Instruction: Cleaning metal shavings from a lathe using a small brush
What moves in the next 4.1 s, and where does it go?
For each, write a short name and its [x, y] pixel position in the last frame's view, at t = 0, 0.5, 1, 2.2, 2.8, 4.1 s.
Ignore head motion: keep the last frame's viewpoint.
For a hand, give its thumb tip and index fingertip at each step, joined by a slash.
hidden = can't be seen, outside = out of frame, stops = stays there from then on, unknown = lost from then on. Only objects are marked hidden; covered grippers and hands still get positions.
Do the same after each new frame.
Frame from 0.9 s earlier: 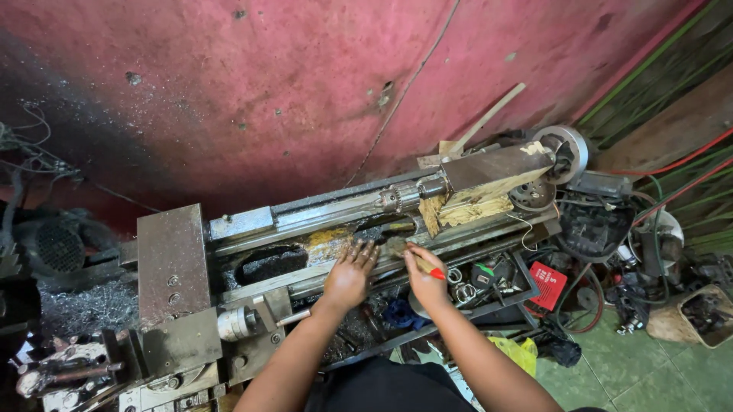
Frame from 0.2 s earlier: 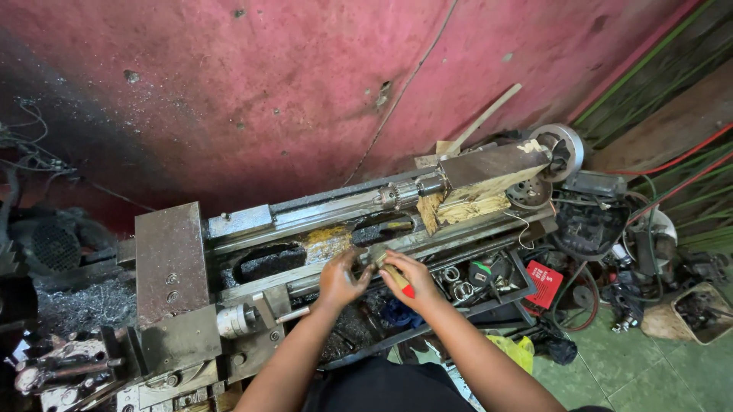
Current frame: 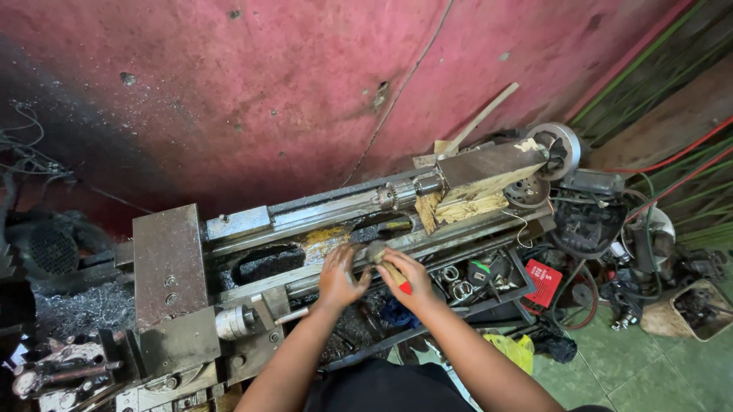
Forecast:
small brush with red-tipped wooden handle: [391, 269] [395, 268] [399, 263] [405, 261] [420, 260] [394, 261]
left hand: [370, 272]/[359, 248] [374, 278]/[370, 246] [368, 277]/[366, 272] [350, 255]/[343, 245] [393, 272]/[387, 244] [342, 267]/[341, 252]
right hand: [379, 270]/[382, 261] [383, 267]/[385, 260] [386, 260]/[389, 253] [392, 260]/[393, 253] [410, 254]/[412, 250] [386, 264]/[385, 254]

